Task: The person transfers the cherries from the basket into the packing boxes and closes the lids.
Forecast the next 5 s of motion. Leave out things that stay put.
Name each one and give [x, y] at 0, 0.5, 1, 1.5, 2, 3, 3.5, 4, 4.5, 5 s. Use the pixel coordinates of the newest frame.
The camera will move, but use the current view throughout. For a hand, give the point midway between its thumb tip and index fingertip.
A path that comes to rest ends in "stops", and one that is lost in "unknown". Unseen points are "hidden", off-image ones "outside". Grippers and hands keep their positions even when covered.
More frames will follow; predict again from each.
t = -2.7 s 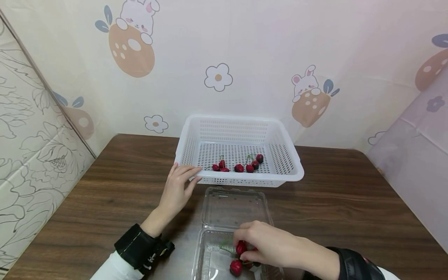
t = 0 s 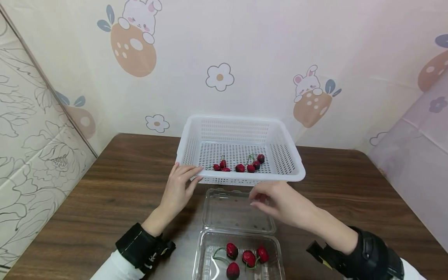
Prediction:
right hand: [258, 205] [263, 183] [266, 170] [264, 162] [261, 160] [257, 159] [255, 162] [257, 160] [258, 156] [259, 153]

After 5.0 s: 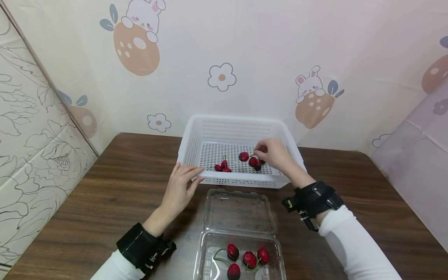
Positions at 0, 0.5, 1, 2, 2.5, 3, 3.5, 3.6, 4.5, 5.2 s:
pair of red cherries: [249, 159] [249, 157] [249, 163] [246, 208] [245, 236] [245, 250] [247, 251] [248, 252] [247, 256] [246, 256]
right hand: [261, 154] [264, 153] [266, 159] [265, 206] [259, 234] [257, 246] [258, 248] [258, 249] [257, 253] [259, 246]

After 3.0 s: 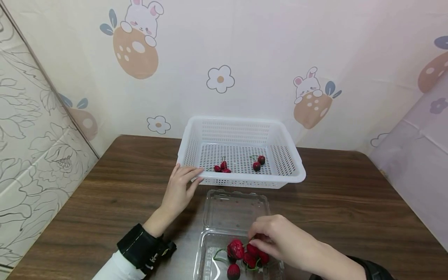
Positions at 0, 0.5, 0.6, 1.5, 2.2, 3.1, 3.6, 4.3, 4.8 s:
right hand: [256, 246] [257, 248] [257, 249] [256, 253] [258, 246] [266, 201] [270, 179] [272, 167] [269, 164]

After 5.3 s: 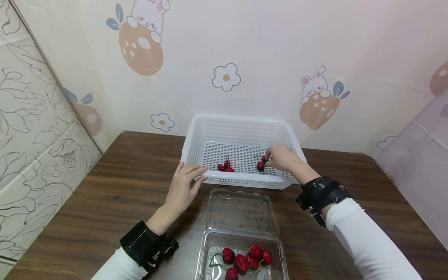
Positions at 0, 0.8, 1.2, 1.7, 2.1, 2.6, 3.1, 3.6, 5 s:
right hand: [274, 163] [268, 167] [267, 167] [265, 169] [265, 171] [267, 172] [266, 171] [266, 167] [269, 168]

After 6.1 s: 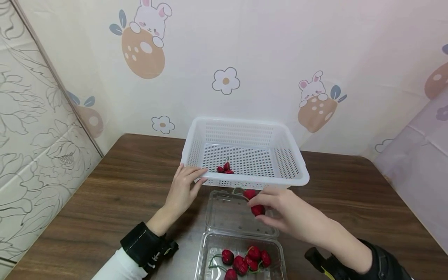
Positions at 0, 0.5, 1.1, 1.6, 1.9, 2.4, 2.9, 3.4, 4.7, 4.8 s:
pair of red cherries: [254, 202] [250, 229] [245, 253] [243, 261] [243, 263] [245, 270] [246, 276] stops
right hand: [260, 216] [256, 245] [253, 269] [251, 278] outside outside [252, 270] [267, 230] [283, 180] [283, 181]

